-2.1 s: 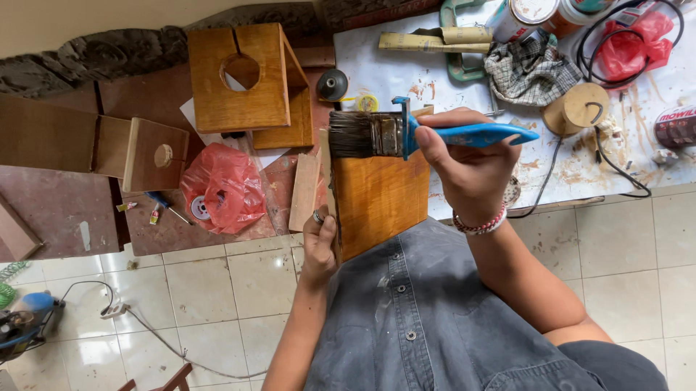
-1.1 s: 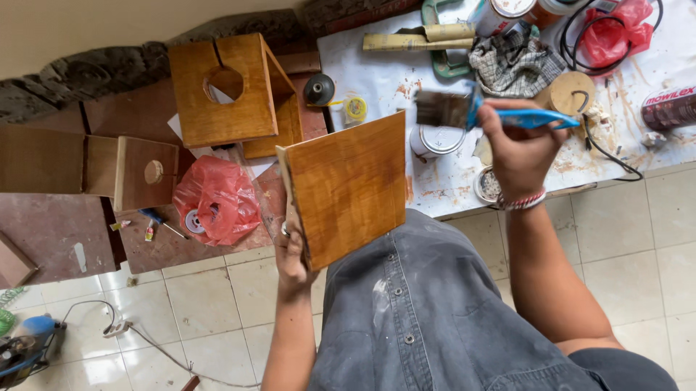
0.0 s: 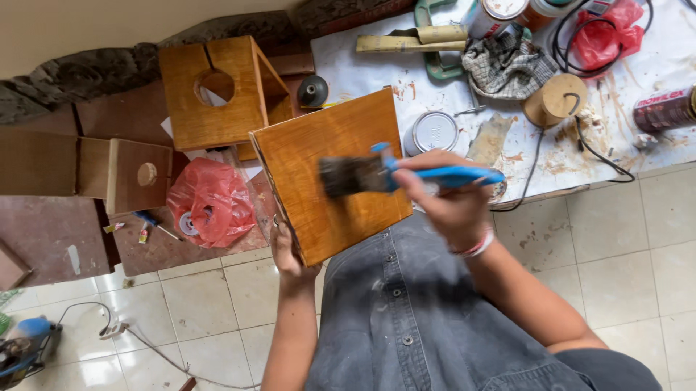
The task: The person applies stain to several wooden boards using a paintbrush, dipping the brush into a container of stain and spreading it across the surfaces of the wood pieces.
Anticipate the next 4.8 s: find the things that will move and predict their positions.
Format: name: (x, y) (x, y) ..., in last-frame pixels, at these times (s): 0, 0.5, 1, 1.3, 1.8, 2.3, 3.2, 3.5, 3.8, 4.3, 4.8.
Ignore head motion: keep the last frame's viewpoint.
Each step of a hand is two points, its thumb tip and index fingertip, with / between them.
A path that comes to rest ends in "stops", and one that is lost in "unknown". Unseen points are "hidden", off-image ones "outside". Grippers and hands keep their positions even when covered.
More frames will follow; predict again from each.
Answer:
blue-handled paintbrush: (400, 175) (392, 201) (444, 180) (422, 182) (372, 232) (437, 183) (493, 116) (508, 134) (472, 160) (435, 183) (433, 192)
square stained wooden board: (332, 176) (343, 169) (321, 168) (311, 167) (314, 160) (309, 177) (361, 193) (326, 198) (337, 192) (366, 201) (366, 189)
left hand: (280, 214)/(288, 202) (293, 216)/(302, 218) (277, 211)/(288, 210) (274, 221)/(282, 208) (267, 226)/(264, 197) (268, 231)/(273, 196) (325, 232)/(328, 246) (325, 218)/(321, 240) (336, 216)/(331, 235) (356, 228)/(348, 243) (359, 226)/(350, 241)
right hand: (401, 171)/(408, 164) (393, 196)/(401, 190) (439, 174)/(448, 169) (420, 178)/(426, 173) (375, 228)/(378, 217) (432, 175)/(439, 167) (489, 110)/(496, 107) (510, 126)/(516, 127) (473, 155)/(479, 151) (440, 179)/(444, 164) (430, 189)/(439, 173)

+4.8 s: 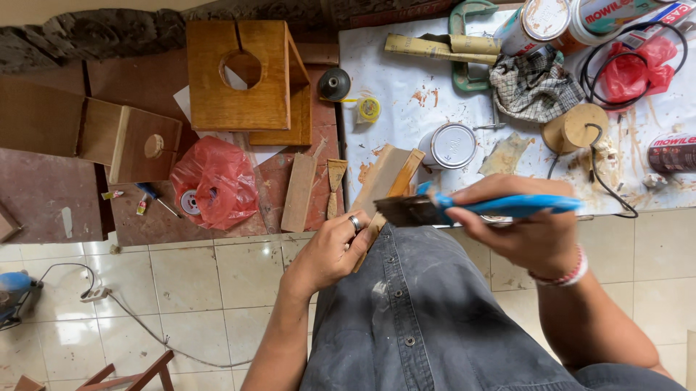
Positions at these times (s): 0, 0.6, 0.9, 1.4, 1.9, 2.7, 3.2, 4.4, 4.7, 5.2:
blue-handled paintbrush: (457, 209) (436, 221) (469, 202) (489, 194) (471, 228) (459, 244) (462, 239) (489, 207) (498, 204) (493, 200)
square stained wooden board: (383, 193) (379, 199) (384, 194) (387, 197) (398, 193) (389, 187) (390, 192) (408, 171) (411, 176) (404, 175)
left hand: (371, 230)/(360, 242) (371, 226)/(367, 241) (372, 230)/(369, 243) (380, 239)/(371, 250) (391, 232)/(380, 243) (382, 225)/(374, 238) (378, 218)/(371, 234) (418, 200)/(416, 208) (455, 246)/(428, 205) (443, 233)/(423, 203)
right hand: (454, 205)/(466, 190) (439, 230)/(437, 226) (464, 199)/(468, 196) (480, 193)/(491, 194) (464, 227)/(470, 226) (455, 243)/(459, 240) (460, 231)/(467, 232) (486, 207)/(495, 204) (496, 203)/(505, 199) (493, 197)/(500, 193)

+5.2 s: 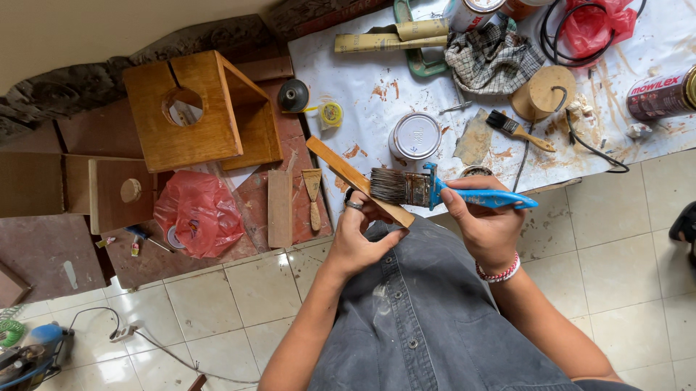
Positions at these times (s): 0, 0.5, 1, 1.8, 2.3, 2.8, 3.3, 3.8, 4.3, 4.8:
blue-handled paintbrush: (446, 192) (450, 194) (439, 178) (387, 207) (406, 220) (423, 227) (424, 232) (413, 215) (416, 210) (415, 196)
square stained wooden board: (359, 181) (353, 188) (342, 191) (331, 189) (334, 188) (327, 190) (327, 189) (298, 185) (282, 187) (279, 188)
left hand: (407, 233)/(383, 206) (408, 231)/(381, 207) (399, 230)/(379, 206) (390, 226)/(364, 206) (391, 227)/(367, 211) (384, 231)/(358, 204) (381, 229)/(355, 205) (367, 216)/(340, 202) (356, 217)/(323, 200) (353, 242)/(318, 206)
right hand: (444, 190)/(452, 184) (448, 194)/(457, 187) (438, 174)/(445, 168) (380, 211)/(387, 199) (399, 221)/(401, 220) (412, 241)/(416, 224) (415, 242)/(422, 231) (408, 228)/(411, 213) (414, 225)/(416, 207) (412, 193)/(416, 181)

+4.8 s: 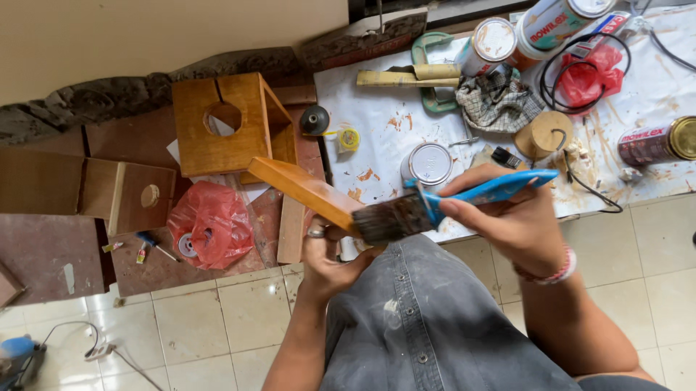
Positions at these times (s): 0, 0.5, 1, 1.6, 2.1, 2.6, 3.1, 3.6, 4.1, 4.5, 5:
blue-handled paintbrush: (446, 205) (445, 216) (433, 206) (421, 216) (429, 218) (421, 240) (415, 223) (412, 226) (416, 228) (391, 231) (410, 229)
square stained wooden board: (310, 195) (320, 192) (318, 194) (308, 191) (297, 189) (305, 195) (316, 201) (317, 205) (317, 205) (315, 201) (312, 200)
left hand: (376, 252)/(345, 215) (378, 233)/(358, 221) (380, 233)/(359, 219) (372, 229)/(349, 213) (363, 226)/(346, 216) (363, 232)/(344, 222) (374, 243)/(349, 225) (374, 247)/(346, 232) (374, 245)/(348, 228) (378, 241)/(350, 224) (377, 239)/(348, 222)
right hand: (444, 202)/(447, 192) (439, 214)/(440, 210) (424, 210)/(426, 209) (415, 217)/(418, 214) (420, 224)/(422, 221) (411, 240)/(412, 241) (407, 232)/(414, 218) (399, 230)/(400, 226) (401, 229)/(405, 228) (390, 229)/(392, 231) (402, 234)/(405, 229)

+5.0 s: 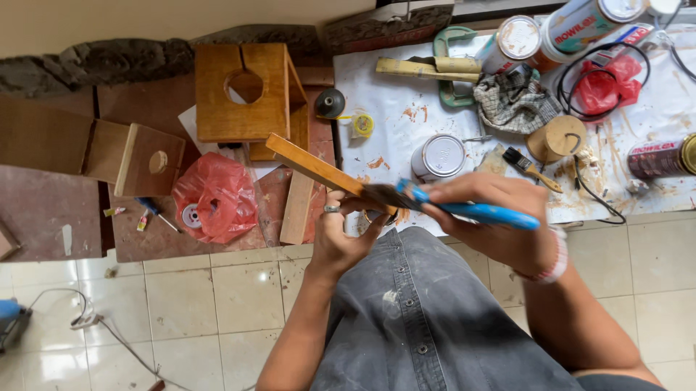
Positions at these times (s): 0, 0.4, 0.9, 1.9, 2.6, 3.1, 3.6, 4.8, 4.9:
blue-handled paintbrush: (435, 202) (429, 177) (480, 205) (468, 147) (478, 202) (503, 128) (449, 143) (452, 158) (504, 134)
square stained wooden board: (328, 175) (347, 175) (342, 172) (384, 176) (378, 176) (403, 201) (409, 208) (409, 221) (406, 216)
left hand: (390, 219)/(363, 200) (397, 225)/(369, 197) (393, 218)/(368, 193) (425, 229)/(408, 201) (418, 227)/(402, 201) (427, 268)/(424, 233) (429, 274)/(429, 240) (423, 285)/(423, 253) (419, 282)/(420, 253)
right hand: (425, 206)/(430, 201) (421, 191)/(431, 174) (467, 213)/(477, 199) (457, 144)/(462, 140) (477, 205)/(478, 197) (492, 132)/(504, 116) (442, 155)/(448, 142) (439, 178)/(443, 155) (488, 145)/(503, 118)

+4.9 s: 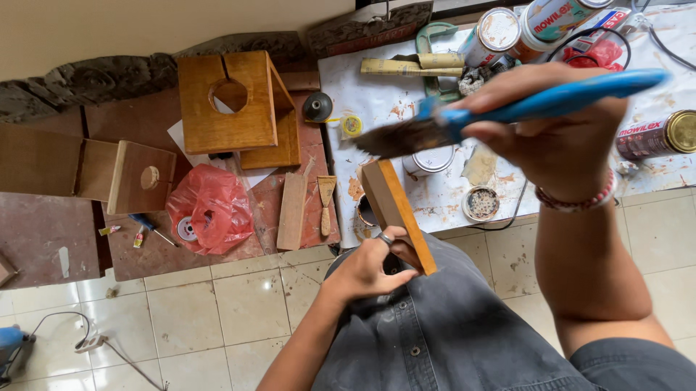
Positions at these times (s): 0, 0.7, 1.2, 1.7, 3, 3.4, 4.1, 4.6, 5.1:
blue-handled paintbrush: (478, 121) (591, 140) (585, 152) (572, 154) (591, 185) (617, 192) (599, 160) (569, 147) (552, 148)
square stained wooden board: (397, 212) (388, 177) (368, 150) (373, 157) (391, 169) (424, 166) (413, 136) (352, 174) (323, 157)
left hand: (414, 275)/(414, 247) (390, 244)/(389, 198) (381, 191)/(367, 151) (363, 204)/(347, 148) (378, 161)/(388, 156) (407, 156)/(411, 148) (391, 143)/(386, 121) (331, 168)/(338, 157) (306, 166)/(307, 154)
right hand: (465, 132)/(476, 104) (589, 135)/(605, 133) (586, 145)/(589, 149) (572, 147)/(576, 149) (592, 178)/(595, 180) (619, 186)/(622, 189) (601, 154)/(602, 156) (568, 142)/(570, 143) (552, 143)/(554, 144)

